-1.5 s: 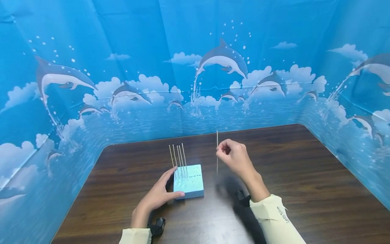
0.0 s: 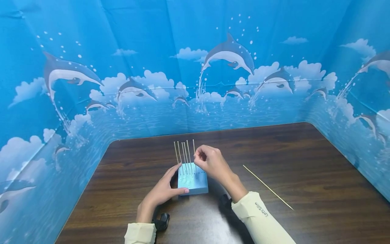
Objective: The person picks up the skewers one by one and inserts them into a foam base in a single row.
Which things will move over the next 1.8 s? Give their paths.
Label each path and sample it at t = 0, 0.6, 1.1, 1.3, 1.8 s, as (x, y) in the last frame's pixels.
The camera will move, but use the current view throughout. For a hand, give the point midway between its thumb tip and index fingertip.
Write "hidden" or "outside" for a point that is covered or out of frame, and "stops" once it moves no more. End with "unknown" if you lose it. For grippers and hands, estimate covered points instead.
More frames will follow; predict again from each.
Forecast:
right hand: (193, 158) (206, 156) (240, 156) (249, 157) (258, 167)

